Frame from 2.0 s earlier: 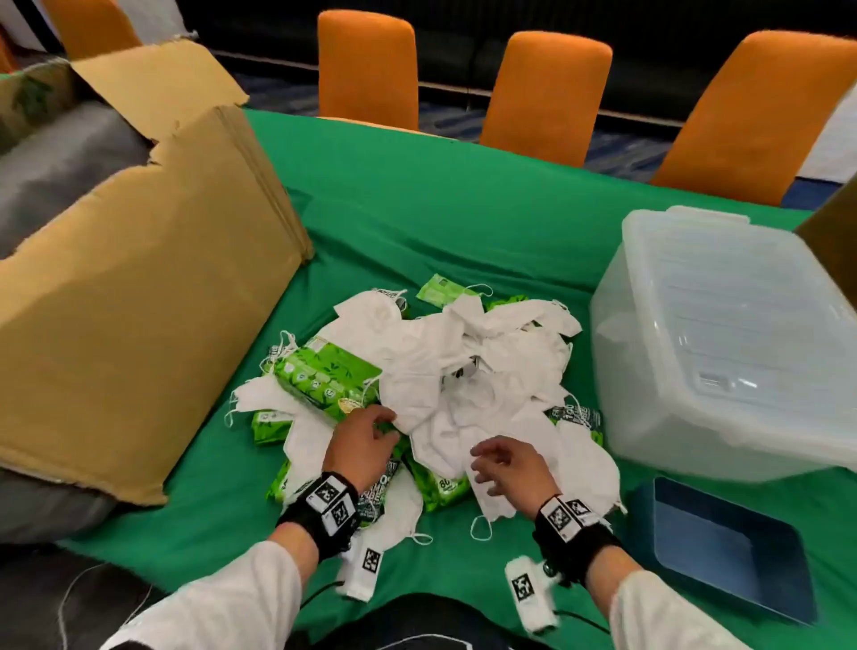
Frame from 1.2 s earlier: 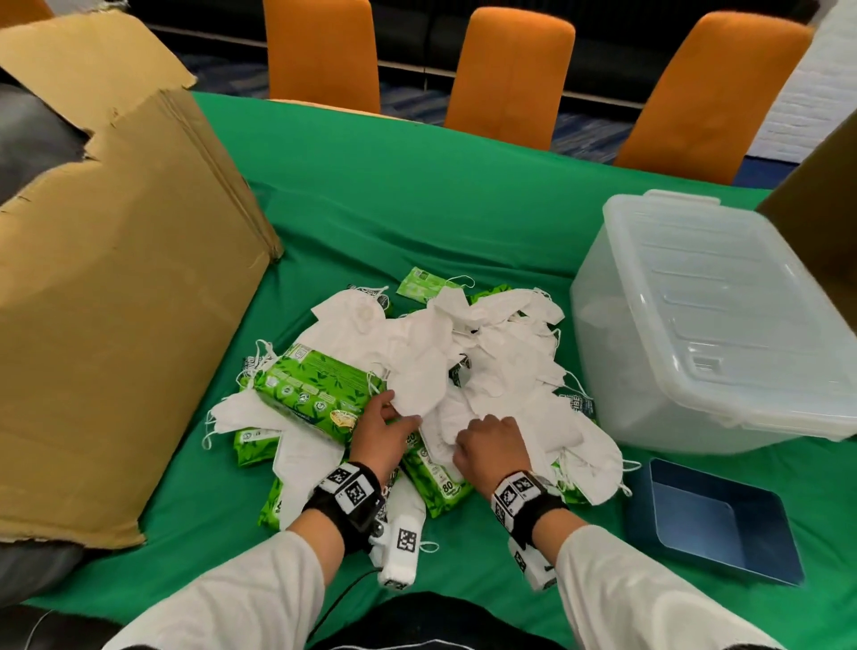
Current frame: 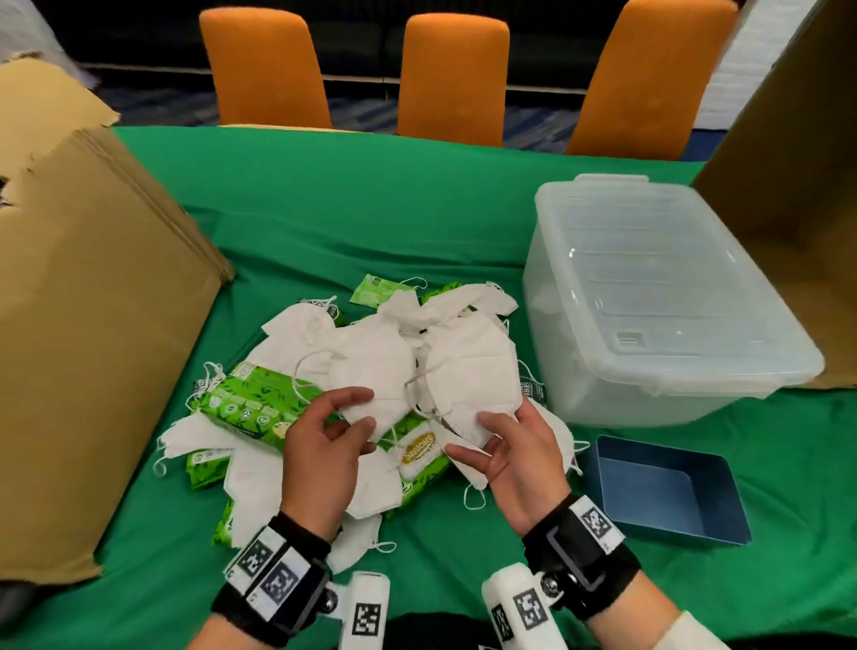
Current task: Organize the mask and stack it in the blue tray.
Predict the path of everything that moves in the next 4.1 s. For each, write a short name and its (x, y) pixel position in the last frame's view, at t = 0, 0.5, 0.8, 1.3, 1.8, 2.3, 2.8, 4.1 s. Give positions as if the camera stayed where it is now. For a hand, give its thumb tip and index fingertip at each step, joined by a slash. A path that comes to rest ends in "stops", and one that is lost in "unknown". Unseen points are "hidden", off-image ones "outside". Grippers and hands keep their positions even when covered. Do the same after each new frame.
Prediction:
blue tray: (666, 490) (666, 490) (666, 490) (666, 490) (666, 490) (666, 490) (666, 490) (690, 489)
white folded mask: (371, 375) (513, 401) (507, 414) (488, 426) (458, 410) (451, 444) (433, 460) (453, 477)
left hand: (370, 422)/(371, 396) (508, 420)/(507, 401) (490, 424)/(493, 403) (382, 413)/(372, 405) (482, 438)/(456, 393) (414, 445)/(425, 397) (416, 443)/(414, 408) (416, 463)/(420, 445)
right hand: (477, 420)/(475, 387) (517, 438)/(510, 420) (540, 417)/(535, 406) (508, 413)/(505, 388) (477, 405)/(449, 380) (477, 440)/(469, 426) (515, 407)/(534, 427) (573, 444)/(584, 445)

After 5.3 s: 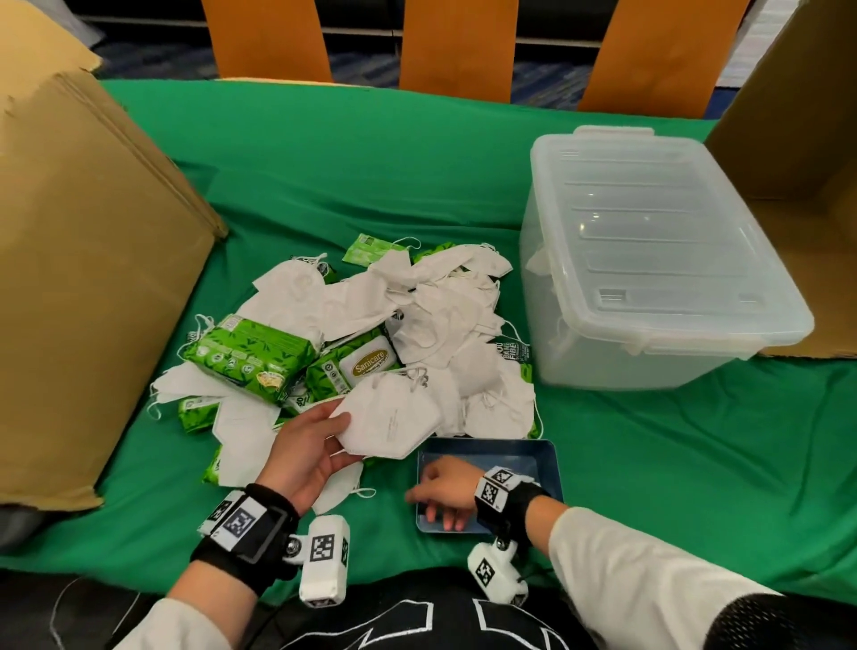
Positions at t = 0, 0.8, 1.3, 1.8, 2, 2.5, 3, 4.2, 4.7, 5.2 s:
blue tray: (487, 480) (475, 498) stops
white folded mask: (390, 414) (470, 440) (467, 448) (466, 454) (469, 453) (467, 452) (470, 452) (463, 450) (452, 450) (452, 450)
white folded mask: (337, 424) (337, 424) (337, 424) (337, 424) (337, 424) (337, 424) (337, 424) (337, 424) (347, 426) (341, 403)
left hand: (348, 420)/(355, 407) (437, 430)/(448, 422) (437, 446)/(445, 435) (440, 440)/(441, 432) (441, 438)/(443, 431) (439, 436)/(447, 430) (439, 435)/(447, 431) (429, 447)/(438, 423) (338, 454)/(325, 410) (308, 415)/(330, 395)
right hand: (406, 497)/(425, 503) (485, 462)/(494, 461) (475, 455)/(480, 454) (492, 438)/(497, 456) (504, 444)/(518, 449) (497, 433)/(501, 430) (501, 443)/(511, 438) (481, 434)/(476, 418) (426, 401)/(419, 394) (360, 386)/(368, 398)

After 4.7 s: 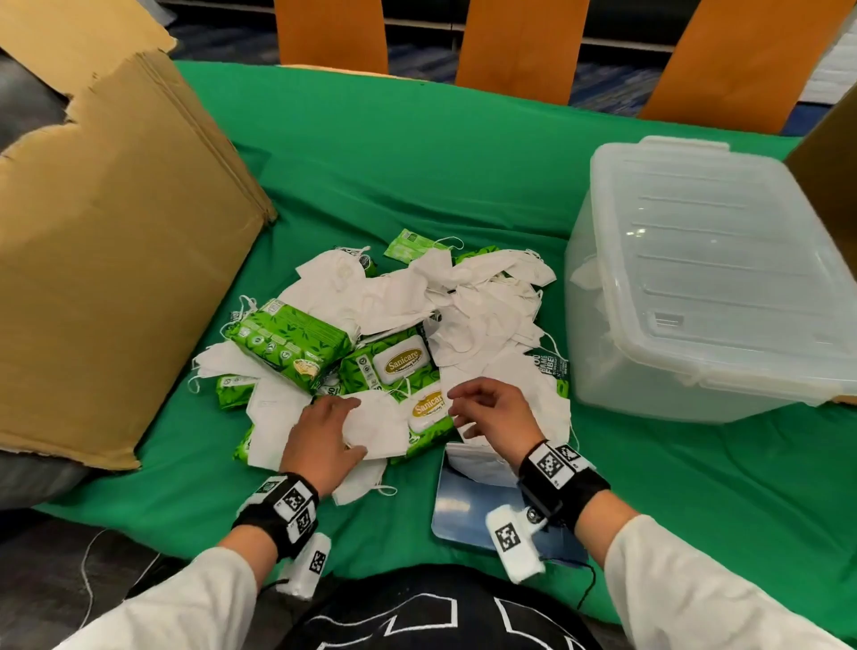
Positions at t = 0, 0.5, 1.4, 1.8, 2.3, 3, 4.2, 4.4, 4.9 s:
white folded mask: (376, 423) (377, 402) (428, 416) (436, 427) (462, 408) (466, 395) hidden hidden hidden
white folded mask: (274, 420) (274, 420) (293, 431) (288, 412) (309, 350) (401, 299) (453, 395) stops
left hand: (364, 449)/(355, 403) (340, 408)/(363, 391) (296, 446)/(279, 436) (269, 402)/(244, 400) (274, 344)/(267, 328) (373, 313)/(358, 279) (431, 382)/(441, 328) (423, 376)/(433, 332) (407, 393)/(434, 327)
right hand: (458, 408)/(452, 400) (393, 386)/(400, 397) (456, 408)/(457, 406) (463, 423)/(461, 412) (486, 395)/(485, 385) (487, 387)/(485, 375) (466, 421)/(471, 419) (485, 396)/(499, 416) (474, 417)/(480, 416)

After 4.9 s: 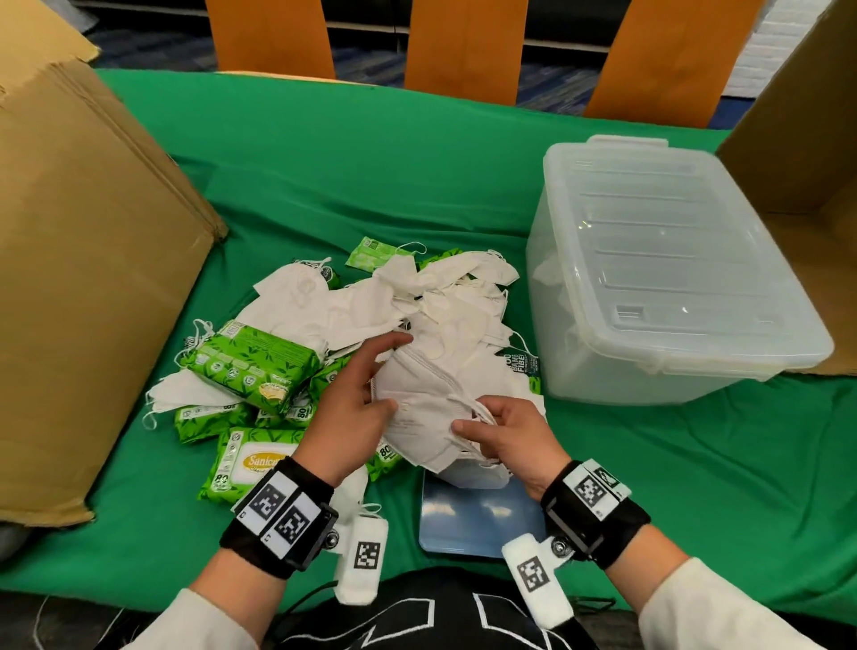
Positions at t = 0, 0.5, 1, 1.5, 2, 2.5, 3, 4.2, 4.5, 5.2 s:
white folded mask: (428, 409) (426, 442) (429, 465) (438, 487) (448, 458) (473, 478) (488, 465) stops
left hand: (384, 410)/(406, 340) (409, 403)/(420, 379) (424, 427)/(424, 405) (428, 466)/(429, 448) (426, 449)/(412, 436) (464, 479)/(451, 464) (458, 483)/(456, 452) (470, 460)/(473, 447) (470, 460)/(474, 447) (472, 466)/(471, 438)
right hand: (454, 427)/(460, 425) (458, 433)/(464, 446) (464, 442)/(464, 455) (472, 451)/(494, 469) (524, 418)/(540, 415) (522, 451)/(535, 448) (536, 477)/(536, 471) (524, 455)/(499, 443) (515, 463)/(499, 458) (530, 442)/(530, 451)

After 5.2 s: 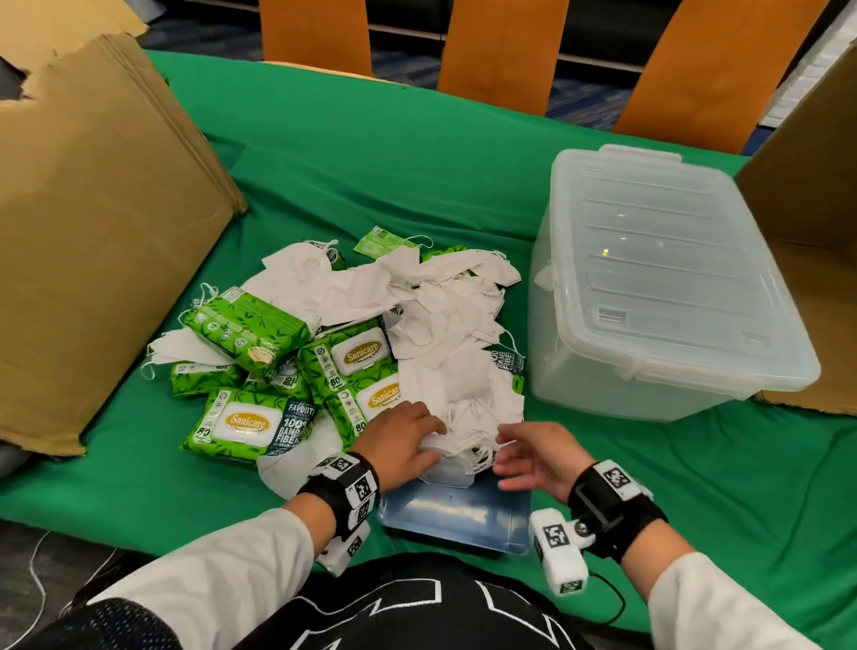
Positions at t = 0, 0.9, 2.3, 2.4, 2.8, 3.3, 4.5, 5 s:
white folded mask: (455, 465) (440, 457) (441, 455) (441, 455) (441, 455) hidden hidden hidden
white folded mask: (458, 453) (440, 457) (441, 455) (441, 455) (441, 455) hidden hidden hidden
white folded mask: (299, 461) (299, 461) (299, 461) (287, 470) (276, 470) (300, 404) (327, 390) (350, 379)
tangled bunch of white masks: (183, 348) (183, 348) (183, 348) (183, 348) (183, 348) (183, 348) (128, 322) (227, 307)
left hand: (440, 450)/(443, 424) (409, 426)/(412, 447) (277, 450)/(277, 417) (273, 446)/(273, 419) (266, 442)/(268, 426) (271, 434)/(272, 424) (119, 358)/(116, 351) (230, 342)/(215, 327)
right hand: (497, 433)/(497, 442) (471, 440)/(466, 444) (288, 446)/(305, 455) (273, 435)/(295, 452) (293, 427)/(299, 440) (313, 396)/(312, 394) (343, 381)/(353, 361) (353, 358)/(359, 352)

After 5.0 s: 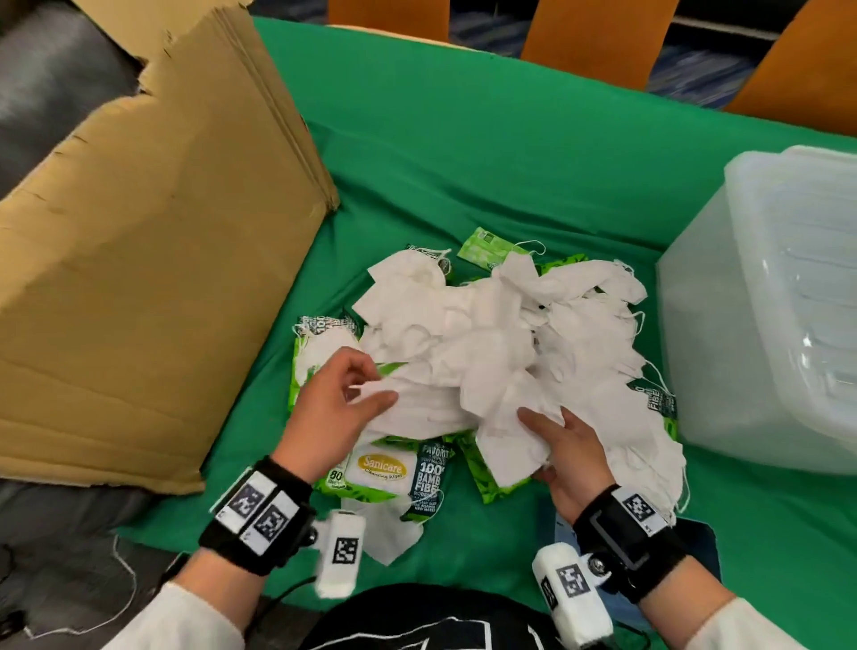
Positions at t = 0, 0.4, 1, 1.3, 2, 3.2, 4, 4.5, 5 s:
white folded mask: (516, 436) (533, 451) (524, 437) (510, 415) (533, 445) (642, 524) (648, 515) (643, 546) (653, 511)
tangled bunch of white masks: (439, 386) (474, 474) (474, 474) (474, 474) (474, 474) (488, 504) (529, 440) hidden hidden
white folded mask: (321, 348) (321, 348) (325, 346) (361, 305) (474, 438) (680, 538) (690, 534) (648, 493) (621, 467)
left hand: (393, 398)/(378, 381) (380, 373)/(380, 369) (300, 357)/(293, 352) (334, 304)/(318, 293) (441, 409)/(434, 371) (501, 516)/(480, 498) (633, 489)/(623, 436) (568, 422)/(561, 420) (558, 415)/(562, 409)
right hand: (520, 412)/(520, 401) (541, 444)/(541, 427) (542, 426)/(536, 417) (529, 428)/(530, 412) (547, 453)/(545, 428) (671, 531)/(659, 495) (669, 506)/(654, 475) (682, 522)/(674, 504) (661, 523)/(669, 492)

